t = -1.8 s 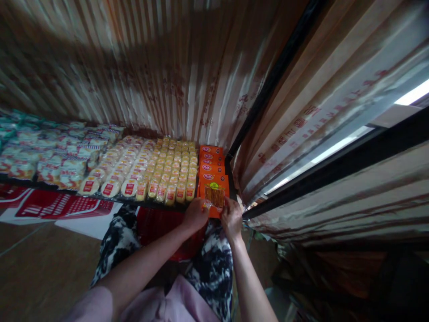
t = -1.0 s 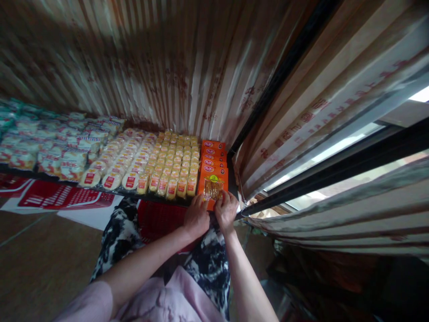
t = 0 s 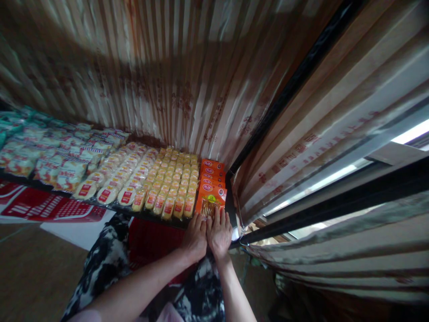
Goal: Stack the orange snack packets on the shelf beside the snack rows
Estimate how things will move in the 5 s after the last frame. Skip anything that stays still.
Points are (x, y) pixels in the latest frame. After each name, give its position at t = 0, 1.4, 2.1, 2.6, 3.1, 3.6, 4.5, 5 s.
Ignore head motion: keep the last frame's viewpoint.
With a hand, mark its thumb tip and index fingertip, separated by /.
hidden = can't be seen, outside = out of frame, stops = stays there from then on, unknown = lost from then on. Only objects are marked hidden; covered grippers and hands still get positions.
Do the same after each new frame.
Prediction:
orange snack packet: hidden hidden hidden hidden hidden (167, 268) (168, 259) (168, 264)
left hand: (205, 232)/(207, 220) (208, 235)/(210, 217) (203, 258)/(209, 244) (166, 270)/(169, 264) (167, 265)/(164, 261) (164, 256)/(162, 254) (160, 251)/(161, 241) (166, 257)/(170, 243)
right hand: (211, 219)/(217, 208) (211, 216)/(217, 206) (207, 245)/(204, 232) (172, 259)/(174, 255) (170, 262)/(174, 259) (174, 251)/(177, 250) (178, 263)/(181, 249) (176, 275)/(183, 252)

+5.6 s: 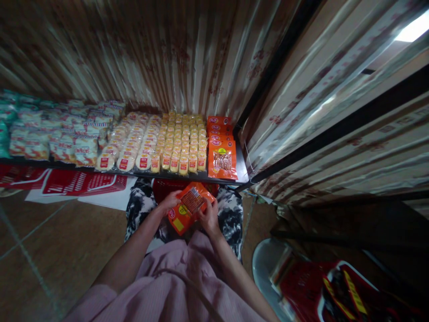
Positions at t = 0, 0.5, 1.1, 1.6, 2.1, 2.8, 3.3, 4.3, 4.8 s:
orange snack packet: (190, 208) (188, 214) (194, 192) (199, 185) (202, 188) (199, 195) (199, 199) (207, 187) (215, 188)
left hand: (185, 204)/(189, 195) (182, 206)/(194, 207) (177, 176)/(174, 169) (191, 186)/(192, 187) (192, 183)/(194, 185) (190, 177)/(191, 178) (185, 176)/(189, 178) (194, 186)/(199, 179) (209, 193)/(210, 182)
right hand: (200, 209)/(203, 198) (198, 210)/(195, 206) (206, 200)/(202, 203) (210, 195)/(205, 195) (211, 196)/(207, 190) (208, 203)/(203, 198) (208, 203)/(202, 199) (211, 196)/(207, 194) (212, 199)/(209, 188)

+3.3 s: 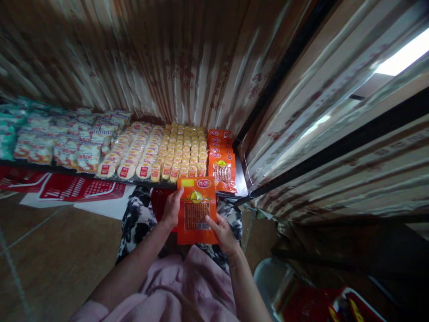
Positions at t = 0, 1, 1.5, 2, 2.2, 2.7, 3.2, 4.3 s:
orange snack packet: (197, 211) (206, 200) (214, 202) (206, 197) (205, 198) (209, 205) (216, 205) (226, 182)
left hand: (184, 188)/(188, 190) (193, 198)/(198, 191) (207, 206)/(209, 195) (212, 207)/(212, 205) (209, 202)/(210, 209) (208, 199)/(210, 200) (211, 207)/(211, 203) (218, 191)/(219, 181)
right hand: (207, 216)/(201, 212) (210, 209)/(206, 207) (211, 212)/(208, 201) (202, 217)/(204, 200) (199, 219)/(203, 203) (219, 211)/(224, 203) (227, 214)/(225, 215) (237, 189)/(240, 182)

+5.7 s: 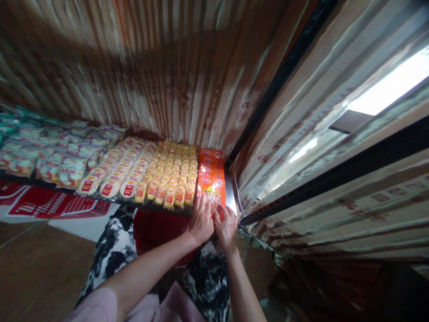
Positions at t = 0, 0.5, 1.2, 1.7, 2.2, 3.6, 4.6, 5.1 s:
orange snack packet: (210, 197) (211, 195) (212, 191) (212, 189) (213, 188) (212, 191) stops
left hand: (211, 214)/(209, 202) (210, 215)/(210, 203) (212, 213)/(212, 200) (211, 210)/(212, 197) (211, 209)/(213, 197) (212, 209)/(213, 202) (174, 254)/(171, 251) (169, 246)/(169, 246)
right hand: (218, 211)/(218, 206) (215, 205)/(217, 198) (217, 202)/(218, 195) (218, 197)/(219, 192) (218, 197)/(219, 192) (216, 210)/(215, 204) (173, 250)/(177, 246) (175, 246)/(178, 246)

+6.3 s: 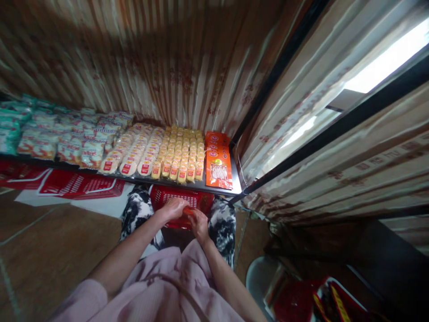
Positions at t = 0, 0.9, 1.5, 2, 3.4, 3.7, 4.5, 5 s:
orange snack packet: (187, 214) (193, 201) (186, 205) (185, 203) (186, 211) (184, 214) (188, 214) (190, 214)
left hand: (183, 209)/(189, 210) (180, 201)/(177, 197) (178, 199)/(177, 206) (174, 195)/(177, 201) (175, 192)/(174, 199) (174, 192)/(175, 198) (174, 197)/(171, 197) (182, 206)/(181, 207)

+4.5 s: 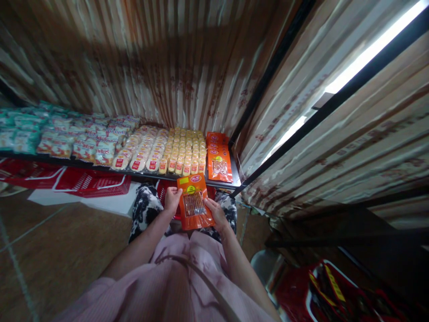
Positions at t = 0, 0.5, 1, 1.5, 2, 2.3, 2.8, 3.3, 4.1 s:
orange snack packet: (194, 203) (196, 202) (198, 202) (195, 200) (197, 199) (197, 197) (206, 192) (213, 188) (219, 182)
left hand: (181, 189)/(178, 189) (188, 197)/(188, 198) (200, 194)/(200, 198) (192, 194)/(194, 197) (192, 189)/(192, 194) (194, 188)/(193, 190) (201, 192)/(198, 193) (207, 189)/(205, 189) (211, 188)/(211, 183)
right hand: (204, 199)/(201, 200) (201, 201)/(199, 204) (195, 205)/(195, 204) (188, 208)/(185, 204) (212, 199)/(211, 198) (208, 200)/(205, 204) (216, 198)/(214, 199) (223, 195)/(221, 195) (228, 192)/(227, 190)

